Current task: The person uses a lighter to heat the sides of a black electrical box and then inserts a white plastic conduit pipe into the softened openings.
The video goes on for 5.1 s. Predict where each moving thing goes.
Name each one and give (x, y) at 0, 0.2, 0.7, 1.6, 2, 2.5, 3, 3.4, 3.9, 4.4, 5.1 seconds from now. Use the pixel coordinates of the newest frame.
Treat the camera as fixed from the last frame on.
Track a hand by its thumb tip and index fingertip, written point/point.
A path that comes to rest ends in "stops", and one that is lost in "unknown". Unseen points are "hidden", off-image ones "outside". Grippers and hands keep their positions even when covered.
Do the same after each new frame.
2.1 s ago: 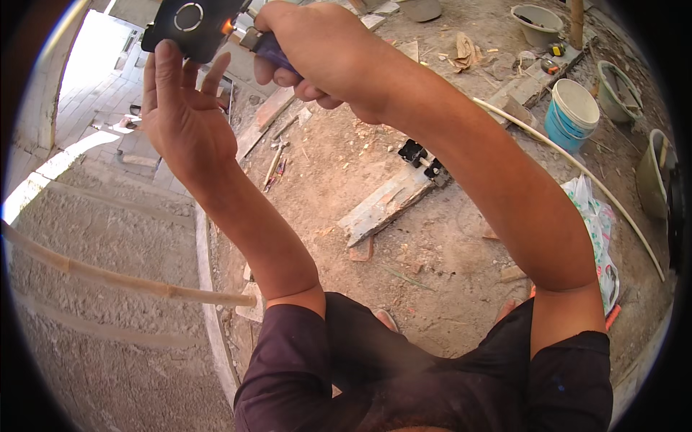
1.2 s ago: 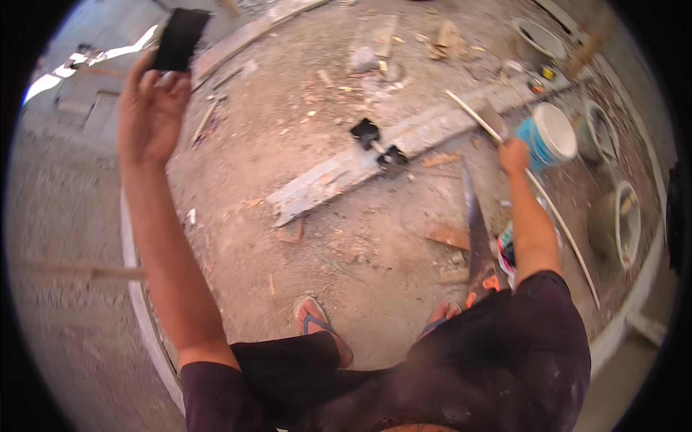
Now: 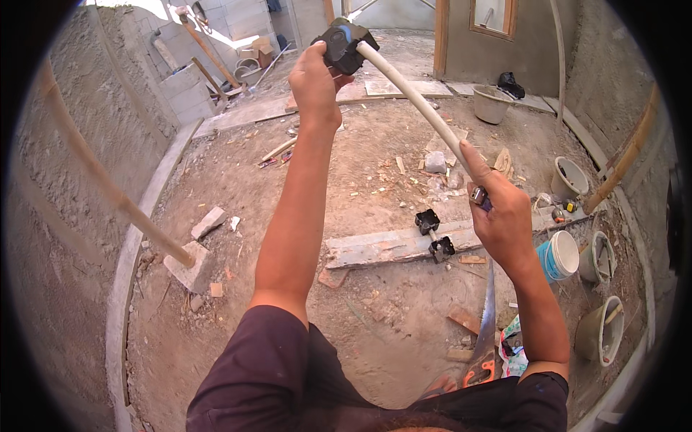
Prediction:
black electrical box: (344, 45) (338, 44) (338, 52) (310, 51) (311, 51) (303, 52) (293, 47) (287, 45) (305, 62) (310, 59) (382, 56)
purple lighter: (481, 199) (476, 196) (468, 204) (462, 217) (464, 223) (453, 223) (463, 219) (445, 225) (475, 209) (467, 149) (422, 122)
white plastic conduit pipe: (458, 151) (450, 147) (440, 150) (430, 157) (431, 191) (425, 174) (427, 204) (418, 190) (466, 187) (565, 336) (565, 336)
left hand: (321, 43)/(333, 47) (312, 39)/(325, 45) (302, 42)/(321, 40) (282, 29)/(291, 29) (283, 31)/(292, 27) (275, 32)/(285, 28) (262, 29)/(274, 23) (254, 29)/(268, 22) (271, 35)/(289, 34) (291, 8)/(331, 2) (333, 20)/(379, 16)
right hand: (477, 197)/(465, 144) (472, 193)/(458, 140) (470, 203)/(456, 149) (465, 212)/(446, 158) (449, 227)/(437, 168) (453, 219)/(438, 164) (436, 232)/(424, 175) (436, 226)/(424, 163) (475, 213)/(474, 183) (454, 146)/(452, 149) (430, 101)/(415, 134)

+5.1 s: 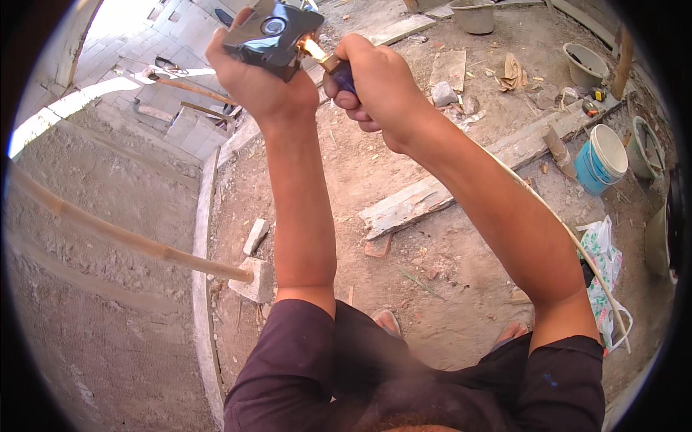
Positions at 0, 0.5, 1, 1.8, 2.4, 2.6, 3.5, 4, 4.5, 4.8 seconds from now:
black electrical box: (272, 37) (261, 30) (265, 24) (264, 22) (269, 23) (267, 22) (271, 17) (279, 19) (286, 36) (322, 65)
purple lighter: (341, 73) (336, 74) (341, 68) (344, 68) (348, 69) (349, 69) (353, 65) (357, 68) (507, 158) (527, 176)
white plastic conduit pipe: (546, 205) (546, 205) (546, 205) (546, 205) (546, 205) (546, 205) (546, 205) (546, 205) (546, 205) (509, 172)
left hand: (208, 43)/(242, 9) (202, 36)/outside (189, 29)/outside (186, 26)/outside (193, 24)/outside (191, 24)/outside (193, 18)/outside (204, 15)/outside (252, 1)/outside (277, 38)/(309, 22)
right hand: (335, 48)/(340, 89) (335, 48)/(338, 90) (343, 45)/(343, 87) (348, 45)/(349, 89) (352, 48)/(352, 90) (351, 47)/(350, 89) (355, 46)/(357, 86) (358, 50)/(358, 88) (475, 67)/(487, 74) (520, 179)/(526, 175)

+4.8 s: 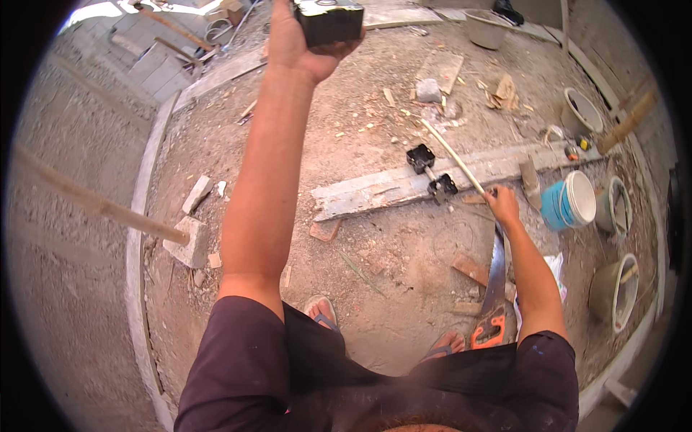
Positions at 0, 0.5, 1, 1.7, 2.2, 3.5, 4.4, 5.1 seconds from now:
black electrical box: (330, 24) (287, 26) (222, 44) (196, 45) (198, 47) outside outside outside
purple lighter: (492, 193) (504, 140) (457, 165) (441, 189) (421, 197) (411, 80) (404, 61) (406, 65)
white plastic conduit pipe: (478, 186) (489, 123) (398, 129) (381, 158) (378, 142) (492, 266) stops
left hand: outside (248, 1)/(280, 0) (185, 38)/(214, 28) (163, 37)/(187, 25) (165, 34)/(190, 24) outside outside outside
right hand: (485, 194)/(491, 192) (495, 139)/(493, 115) (451, 162)/(412, 104) (425, 192)/(393, 132) (426, 193)/(392, 134) (402, 22)/(374, 68) (417, 33)/(393, 75) (418, 38)/(398, 80)

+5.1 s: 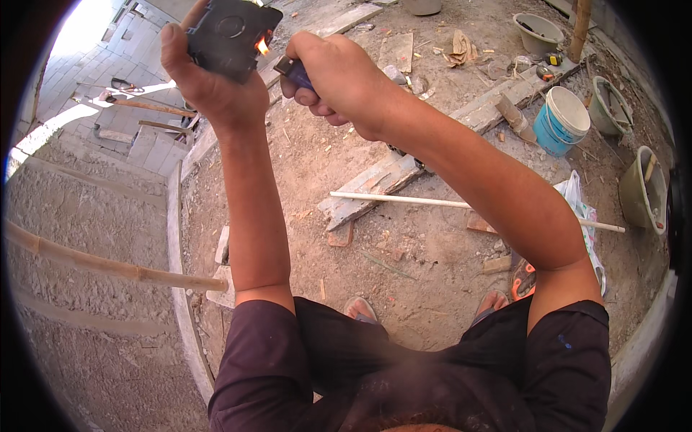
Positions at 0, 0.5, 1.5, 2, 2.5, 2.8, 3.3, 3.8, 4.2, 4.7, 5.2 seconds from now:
black electrical box: (234, 37) (233, 38) (234, 36) (228, 35) (231, 33) (232, 55) (207, 92) (193, 123) (192, 109) (179, 107) (175, 107)
purple lighter: (296, 75) (296, 76) (300, 72) (301, 70) (302, 69) (381, 100) (417, 193) (374, 135) (360, 135) (355, 161) (347, 142)
white plastic conduit pipe: (467, 205) (467, 205) (467, 205) (467, 205) (467, 205) (467, 205) (403, 195) (309, 143) (284, 144) (283, 149) (271, 166)
left hand: (158, 42)/outside (159, 41)/outside (154, 43)/outside (151, 43)/outside (150, 44)/outside (183, 25)/(223, 8) (168, 84)/(200, 67) (162, 114)/(180, 102) (162, 104)/(182, 88) (151, 102)/(168, 88) (144, 107)/(164, 88)

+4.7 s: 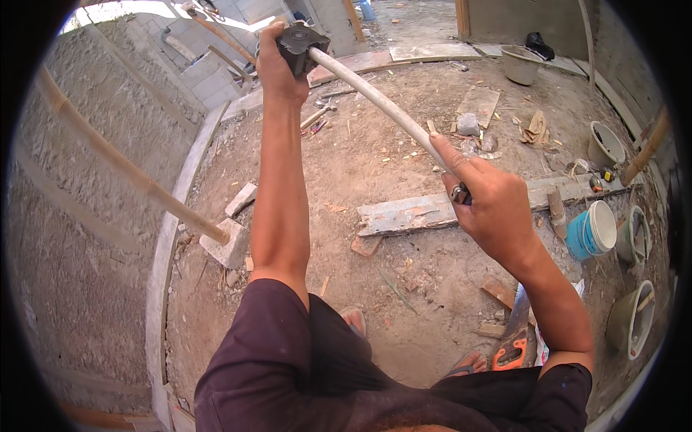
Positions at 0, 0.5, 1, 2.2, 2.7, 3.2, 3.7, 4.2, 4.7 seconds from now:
black electrical box: (301, 48) (301, 45) (329, 50) (349, 40) (375, 7) outside outside (364, 1) outside
purple lighter: (461, 194) (471, 178) (462, 178) (461, 191) (546, 148) (564, 140) (558, 126) (544, 141) (561, 149)
white plastic conduit pipe: (439, 157) (434, 168) (455, 152) (422, 177) (503, 136) (524, 121) (539, 106) (535, 121) (547, 155)
left hand: (277, 25)/(298, 24) (272, 25)/(300, 21) (309, 22)/(320, 25) (321, 13)/(336, 30) (374, 15)/outside (429, 22)/outside outside (383, 4)/outside (394, 16)/outside
right hand: (451, 183)/(436, 139) (436, 178)/(422, 141) (450, 169)/(440, 124) (438, 187)/(435, 137) (522, 153)/(505, 118) (538, 132)/(526, 119) (536, 114)/(541, 89) (527, 128)/(529, 108) (534, 144)/(519, 153)

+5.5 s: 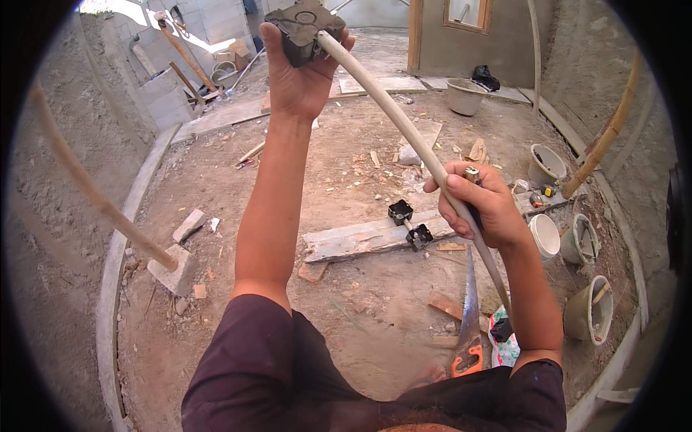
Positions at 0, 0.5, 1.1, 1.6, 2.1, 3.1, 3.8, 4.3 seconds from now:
black electrical box: (304, 28) (231, 69) (346, 37) (457, 97) (472, 109) (450, 93) (447, 89) (437, 86)
purple lighter: (472, 178) (476, 182) (496, 144) (514, 105) (499, 99) (468, 114) (463, 115) (478, 121)
white plastic conduit pipe: (439, 175) (458, 165) (504, 227) (504, 227) (504, 227) hidden hidden hidden
left hand: (256, 31)/(307, 14) (203, 60)/(234, 60) (303, 33)/(369, 29) (426, 63)/(477, 114) (448, 80)/(499, 133) (426, 76)/(460, 89) (415, 76)/(452, 82) (408, 69)/(457, 81)
right hand: (448, 182)/(433, 190) (461, 179)/(467, 171) (482, 138)/(486, 118) (482, 91)/(489, 80) (476, 102)/(499, 91) (449, 108)/(448, 113) (449, 113)/(448, 107) (455, 114)/(452, 110)

